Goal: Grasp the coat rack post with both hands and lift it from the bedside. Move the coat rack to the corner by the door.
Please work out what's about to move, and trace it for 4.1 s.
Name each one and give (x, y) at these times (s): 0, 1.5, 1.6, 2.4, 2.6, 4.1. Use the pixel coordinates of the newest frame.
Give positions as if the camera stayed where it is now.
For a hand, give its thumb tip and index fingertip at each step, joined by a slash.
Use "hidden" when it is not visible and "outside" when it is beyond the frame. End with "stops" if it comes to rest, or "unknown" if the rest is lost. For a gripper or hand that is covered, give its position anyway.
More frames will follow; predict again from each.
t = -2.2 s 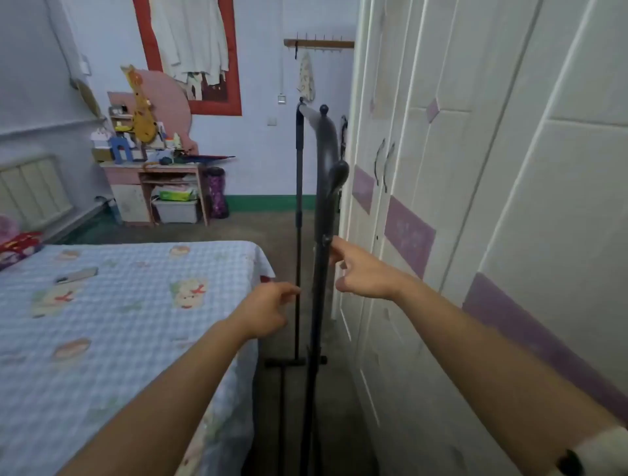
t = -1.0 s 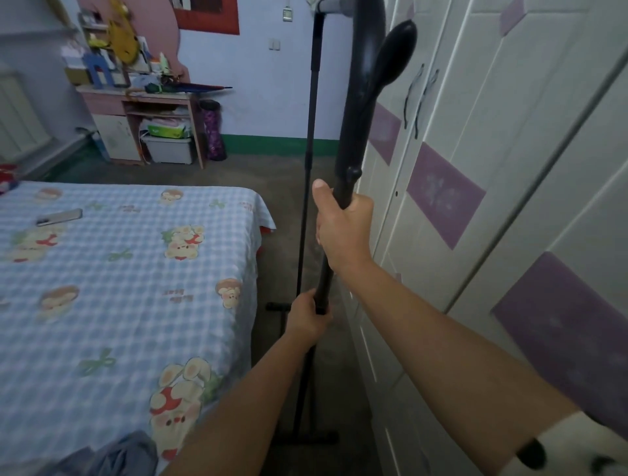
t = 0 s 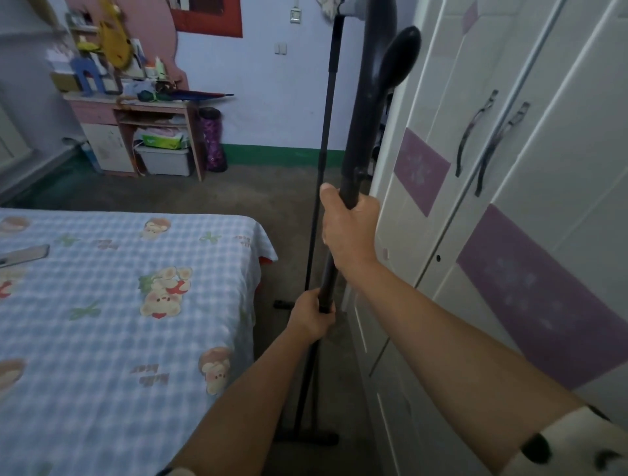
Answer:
black metal coat rack: (330, 275) (302, 141) (300, 137) (317, 112) (319, 108) (362, 99)
left hand: (331, 314)/(331, 310) (305, 182)/(306, 179) (304, 179)/(305, 173) (320, 148)/(319, 142) (321, 142)/(321, 137) (360, 129)/(362, 131)
right hand: (324, 190)/(330, 215) (297, 97)/(303, 106) (297, 94)/(302, 103) (317, 78)/(320, 84) (320, 74)/(322, 80) (365, 72)/(363, 74)

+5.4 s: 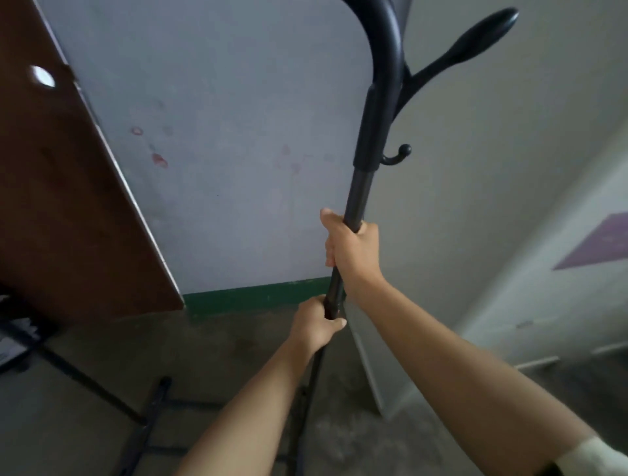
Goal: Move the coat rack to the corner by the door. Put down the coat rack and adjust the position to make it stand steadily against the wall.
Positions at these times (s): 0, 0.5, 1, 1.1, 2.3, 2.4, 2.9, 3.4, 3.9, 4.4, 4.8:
black metal coat rack: (337, 285) (334, 266) (345, 225) (346, 218) (367, 163) (367, 161) (365, 156) (364, 156) (241, 163) (241, 163) (111, 186)
left hand: (345, 320)/(339, 314) (337, 297)/(337, 291) (347, 258)/(348, 251) (347, 252)/(348, 246) (367, 191)/(365, 187) (366, 188)/(365, 186) (366, 183)/(362, 181) (358, 180)/(338, 172) (258, 206)/(242, 193) (131, 230)/(122, 218) (135, 224)/(122, 213)
right hand: (323, 217)/(335, 235) (328, 206)/(344, 214) (342, 171)/(356, 175) (341, 164)/(354, 169) (365, 120)/(372, 124) (365, 118)/(371, 121) (361, 113)/(367, 118) (355, 120)/(374, 120) (237, 149)/(263, 138) (98, 184)/(117, 166) (67, 149)/(72, 148)

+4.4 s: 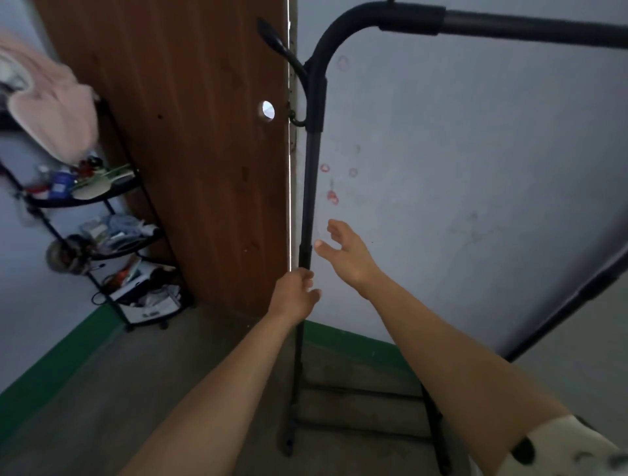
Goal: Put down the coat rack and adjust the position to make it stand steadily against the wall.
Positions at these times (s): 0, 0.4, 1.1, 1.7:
black metal coat rack: (307, 236) (308, 227) (308, 215) (314, 204)
left hand: (321, 290)/(312, 270) (314, 272)/(303, 254) (320, 251)/(314, 241) (324, 238)/(320, 230)
right hand: (314, 240)/(329, 219) (295, 195)/(296, 193) (301, 167)/(304, 178) (308, 160)/(312, 167)

